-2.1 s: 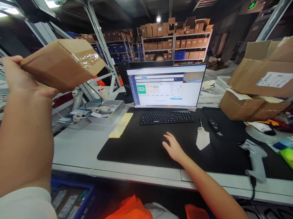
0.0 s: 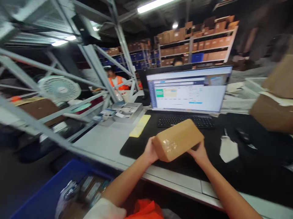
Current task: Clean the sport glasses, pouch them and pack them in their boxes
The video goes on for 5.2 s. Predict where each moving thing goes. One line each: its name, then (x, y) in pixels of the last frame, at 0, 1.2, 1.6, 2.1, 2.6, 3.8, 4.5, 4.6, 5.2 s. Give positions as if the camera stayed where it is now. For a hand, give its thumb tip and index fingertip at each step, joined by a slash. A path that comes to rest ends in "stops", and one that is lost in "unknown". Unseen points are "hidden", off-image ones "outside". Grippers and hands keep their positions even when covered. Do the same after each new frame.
brown cardboard shipping box: (178, 141) (164, 143) (160, 139) (161, 138) (161, 137) (143, 143) (167, 141) stops
black utility knife: hidden hidden (242, 145) (187, 159) (187, 155) (164, 144) (189, 163) (188, 159) (213, 138)
left hand: (156, 136)/(164, 137) (157, 145)/(178, 133) (177, 156)/(178, 140) (172, 154)/(175, 136) (172, 154)/(177, 136) (125, 134)/(132, 133) (170, 154)/(165, 138) (177, 160)/(172, 141) (175, 156)/(172, 141)
right hand: (184, 146)/(194, 133) (239, 156)/(244, 160) (243, 159)/(248, 154) (193, 164)/(191, 157) (193, 155)/(190, 149) (166, 144)/(167, 155) (198, 170)/(194, 164) (195, 165)/(193, 161) (214, 142)/(216, 144)

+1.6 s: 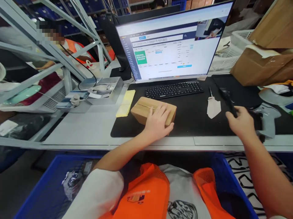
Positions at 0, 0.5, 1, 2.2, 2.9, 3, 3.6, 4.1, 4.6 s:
brown cardboard shipping box: (153, 112) (153, 111) (154, 110) (135, 120) (161, 113) (161, 111) (161, 112) (141, 119) (147, 113)
black utility knife: (228, 102) (182, 125) (182, 121) (161, 116) (184, 128) (184, 124) (203, 101) (180, 111) (157, 122)
left hand: (173, 124)/(172, 109) (168, 124)/(170, 105) (168, 124)/(171, 106) (109, 115)/(118, 113) (167, 124)/(158, 111) (174, 128)/(167, 111) (171, 125)/(167, 111) (123, 133)/(120, 123) (151, 129)/(128, 120)
right hand: (228, 113)/(231, 108) (189, 127)/(185, 122) (188, 120)/(184, 116) (163, 115)/(165, 126) (193, 131)/(189, 127) (191, 128)/(188, 125) (205, 105)/(206, 106) (186, 114)/(182, 110) (164, 123)/(161, 118)

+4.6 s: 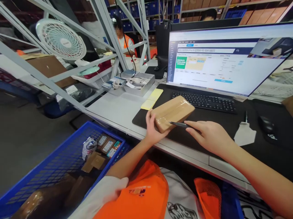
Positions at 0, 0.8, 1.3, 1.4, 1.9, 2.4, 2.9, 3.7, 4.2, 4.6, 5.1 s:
brown cardboard shipping box: (173, 113) (193, 118) (192, 118) (192, 117) (192, 118) (191, 120) (190, 120) (191, 118) (187, 117) (193, 120) (188, 117)
black utility knife: (180, 125) (190, 125) (205, 122) (193, 127) (205, 118) hidden hidden (234, 133) (234, 133) (234, 133) hidden
silver box sleeve with glasses print: hidden hidden hidden hidden hidden hidden hidden (191, 112) (191, 112) (191, 112) (186, 117)
left hand: (170, 130)/(155, 113) (187, 135)/(177, 115) (185, 134)/(180, 121) (185, 133)/(180, 124) (184, 133)/(180, 124) (181, 128)/(180, 122) (183, 118)/(191, 107) (184, 106)/(193, 95) (181, 103)/(184, 99) (181, 116)/(181, 114) (169, 132)/(161, 113)
right hand: (188, 129)/(184, 122) (194, 130)/(194, 127) (213, 126)/(212, 122) (200, 130)/(198, 126) (207, 120)/(208, 118) (244, 118)/(247, 121) (211, 116)/(214, 108) (208, 118)/(217, 109) (195, 113)/(192, 111) (207, 137)/(205, 128) (204, 110)/(211, 105)

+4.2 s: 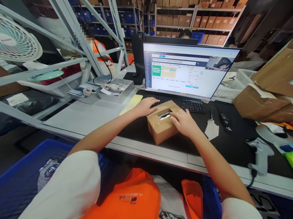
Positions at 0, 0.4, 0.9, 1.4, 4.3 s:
brown cardboard shipping box: (165, 122) (169, 123) (165, 122) (176, 123) (250, 88)
silver box sleeve with glasses print: (165, 114) (165, 114) (164, 122) (172, 123) (176, 123)
left hand: (159, 109)/(161, 105) (159, 121)/(159, 119) (150, 139)/(140, 121) (161, 140)/(154, 118) (161, 115)/(162, 107)
right hand: (171, 117)/(169, 115) (182, 138)/(180, 130) (178, 114)/(184, 109) (203, 113)/(197, 116) (244, 107)/(229, 93)

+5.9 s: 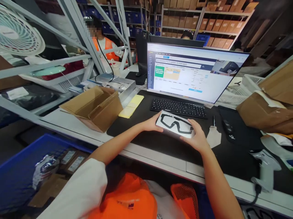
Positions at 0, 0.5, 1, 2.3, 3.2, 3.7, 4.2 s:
silver box sleeve with glasses print: (174, 125) (175, 124) (172, 121) (148, 120) (140, 114) (137, 111) (135, 107)
silver inner box tray: hidden hidden hidden (178, 133) (177, 133) (177, 137) (180, 140)
black glasses pouch: hidden hidden hidden hidden (179, 127) (174, 131) hidden
left hand: (164, 133)/(164, 110) (159, 137)/(154, 110) (154, 128)/(148, 103) (127, 131)/(122, 100) unknown
right hand: (180, 137)/(187, 120) (186, 128)/(183, 126) (186, 128)/(182, 129) (174, 144)/(177, 120) (181, 145)/(183, 126) (174, 139)/(174, 127) (164, 129)/(164, 132)

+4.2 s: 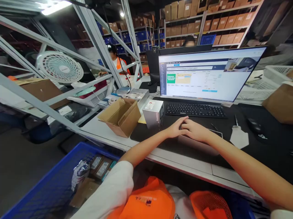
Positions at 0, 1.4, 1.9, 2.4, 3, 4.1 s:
silver inner box tray: (201, 140) (203, 136) (203, 136) (203, 136) (194, 128) (195, 120)
black glasses pouch: hidden (290, 119) (276, 137) (265, 151) (259, 155) (259, 155)
grey cleaning cloth: hidden (203, 176) (214, 179) (188, 123) (176, 120) (188, 113)
left hand: (189, 135)/(189, 117) (208, 167)/(218, 162) (212, 173)/(205, 167) (186, 131)/(188, 117) (175, 125)/(173, 117) (188, 114)/(188, 113)
right hand: (183, 131)/(183, 133) outside unknown

